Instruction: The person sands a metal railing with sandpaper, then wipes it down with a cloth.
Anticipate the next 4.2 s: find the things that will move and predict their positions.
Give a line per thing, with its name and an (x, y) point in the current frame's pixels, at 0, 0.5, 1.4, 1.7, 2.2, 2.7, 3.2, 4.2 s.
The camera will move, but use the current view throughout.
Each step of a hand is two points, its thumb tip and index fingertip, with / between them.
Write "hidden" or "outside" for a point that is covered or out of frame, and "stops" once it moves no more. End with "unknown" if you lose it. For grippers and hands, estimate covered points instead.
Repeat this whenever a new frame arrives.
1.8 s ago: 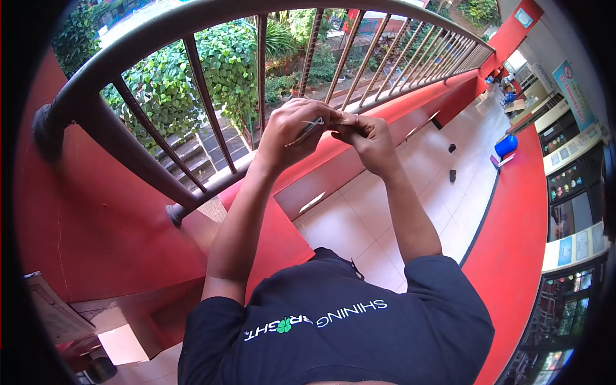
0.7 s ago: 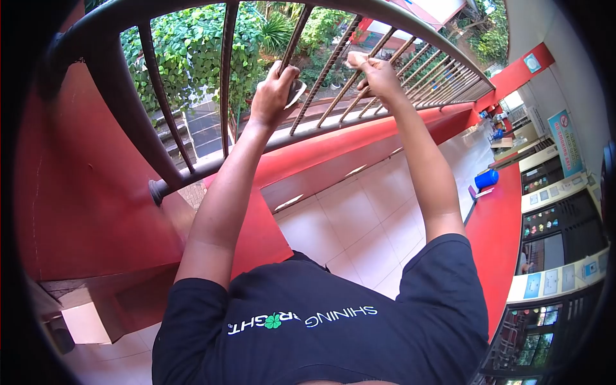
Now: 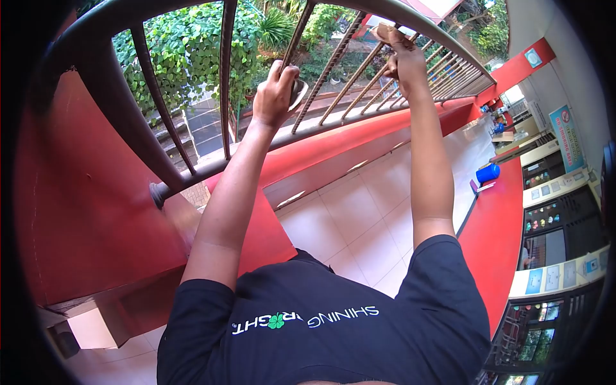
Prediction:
folded dark brown sandpaper: (298, 93) (297, 95) (294, 97) (297, 146) (329, 164) (331, 162) (331, 152) (266, 62)
worn tan sandpaper piece: (385, 34) (366, 50) (336, 143) (347, 164) (363, 179) (368, 170) (359, 170) (330, 71)
left hand: (300, 84)/(297, 70) (292, 86)/(293, 73) (296, 74)/(293, 70) (312, 122)/(302, 126) (354, 175)/(341, 163) (355, 162)/(341, 163) (357, 157)/(343, 152) (288, 44)/(285, 50)
right hand: (392, 33)/(381, 36) (372, 49)/(360, 50) (344, 141)/(335, 138) (354, 165)/(345, 160) (357, 186)/(353, 177) (370, 175)/(363, 168) (366, 167)/(354, 161) (375, 57)/(321, 63)

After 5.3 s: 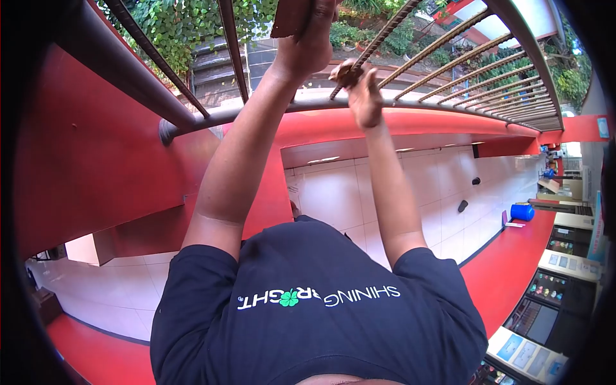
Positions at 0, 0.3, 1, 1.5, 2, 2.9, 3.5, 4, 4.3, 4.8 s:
folded dark brown sandpaper: (291, 17) (292, 16) (292, 17) (292, 20) (288, 23) (290, 23) (295, 23) (287, 14) (283, 8) (286, 13)
worn tan sandpaper piece: (347, 74) (339, 88) (340, 88) (362, 60) (369, 51) (340, 91) (447, 1) (410, 23) (384, 40) (425, 25)
left hand: outside/(323, 1) outside outside/(318, 1) (325, 1)/(317, 5) (321, 1)/(312, 4) (325, 3)/outside (337, 3)/(325, 8) outside/(335, 3) outside/(334, 3) outside/(334, 4)
right hand: (377, 70)/(344, 64) (358, 82)/(335, 78) (361, 86)/(336, 79) (400, 69)/(359, 44) (409, 69)/(373, 38) (351, 84)/(337, 82) (463, 8)/outside (434, 35)/(408, 16) (402, 47)/(373, 52) (451, 31)/(416, 38)

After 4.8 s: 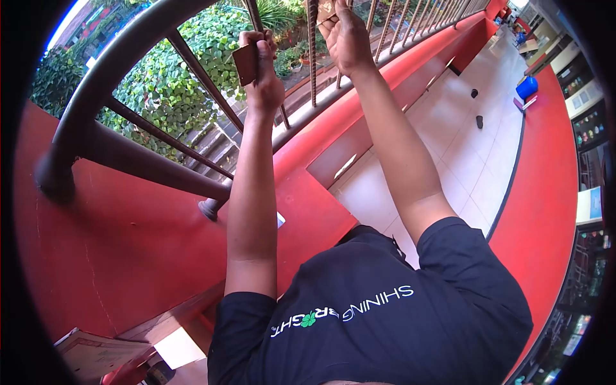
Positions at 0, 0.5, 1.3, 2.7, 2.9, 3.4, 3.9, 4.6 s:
folded dark brown sandpaper: (246, 64) (247, 64) (248, 64) (247, 65) (247, 65) (249, 64) (301, 138) (241, 80)
worn tan sandpaper piece: (327, 11) (307, 30) (316, 24) (307, 55) (312, 82) (324, 91) (329, 127) outside
left hand: (260, 37)/(269, 39) (262, 38)/(268, 42) (261, 39)/(268, 39) (262, 40)/(269, 42) (261, 40)/(266, 42) (259, 42)/(266, 43) (320, 126)/(311, 128) (255, 60)/(259, 63)
right hand: (344, 0)/(329, 22) (328, 30)/(310, 24) (335, 21)/(309, 21) (325, 50)/(310, 61) (317, 73)/(314, 84) (342, 85)/(328, 84) (345, 110)/(322, 115) (293, 16)/(278, 10)

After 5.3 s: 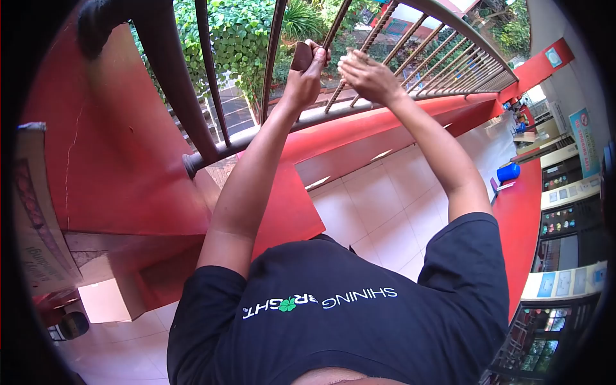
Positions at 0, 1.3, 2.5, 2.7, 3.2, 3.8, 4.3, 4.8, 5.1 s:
worn tan sandpaper piece: (354, 60) (385, 16) (359, 51) (336, 82) (340, 69) (335, 96) (337, 205) (340, 97) (330, 100)
left hand: (321, 49)/(323, 57) (319, 49)/(324, 58) (317, 49)/(320, 60) (318, 50)/(320, 60) (313, 60)/(317, 46) (324, 52)/(323, 57) stops
right hand: (346, 77)/(341, 67) (373, 34)/(365, 21) (356, 65)/(344, 59) (342, 87)/(332, 84) (339, 82)/(340, 75) (337, 114)/(330, 103) (339, 187)/(334, 189) (338, 94)/(329, 95) (346, 89)/(323, 96)

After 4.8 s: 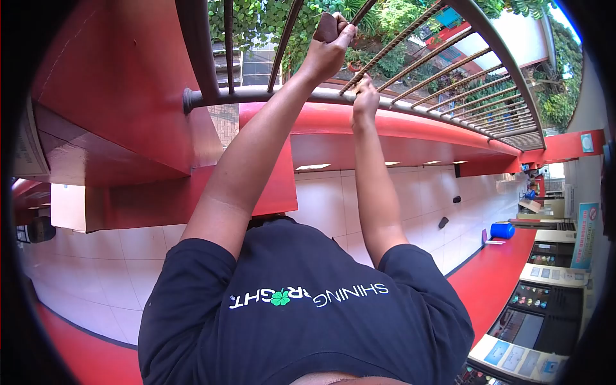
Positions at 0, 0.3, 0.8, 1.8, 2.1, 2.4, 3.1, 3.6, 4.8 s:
worn tan sandpaper piece: (361, 85) (349, 83) (381, 55) (369, 67) (360, 74) (352, 82) (385, 51) (377, 58) (428, 15)
right hand: (360, 81)/(351, 79) (369, 77)/(343, 78) (422, 68)/(380, 48) (395, 68)/(366, 60) (382, 71)/(356, 67) (371, 77)/(348, 75) (416, 56)/(381, 40) (407, 58)/(377, 49) (463, 20)/(426, 4)

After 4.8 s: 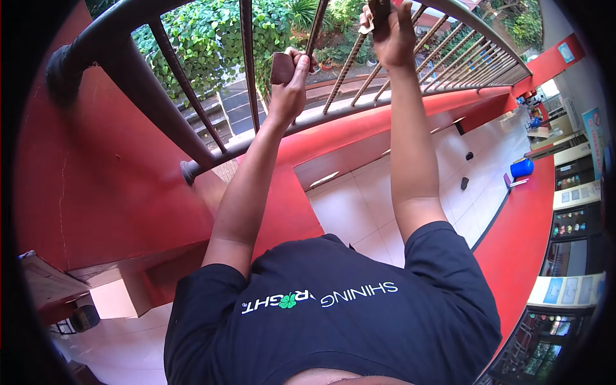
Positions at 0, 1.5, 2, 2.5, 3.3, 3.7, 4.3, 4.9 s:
worn tan sandpaper piece: (375, 14) (329, 102) (333, 97) (348, 51) (328, 87) (342, 73) (337, 92) (326, 102)
right hand: (411, 5)/(369, 2) (342, 92)/(323, 95) (334, 99)/(329, 92) (350, 64)/(336, 57) (334, 106)/(323, 99) (343, 96)/(327, 86) (342, 105)/(327, 98) (337, 114)/(315, 110)

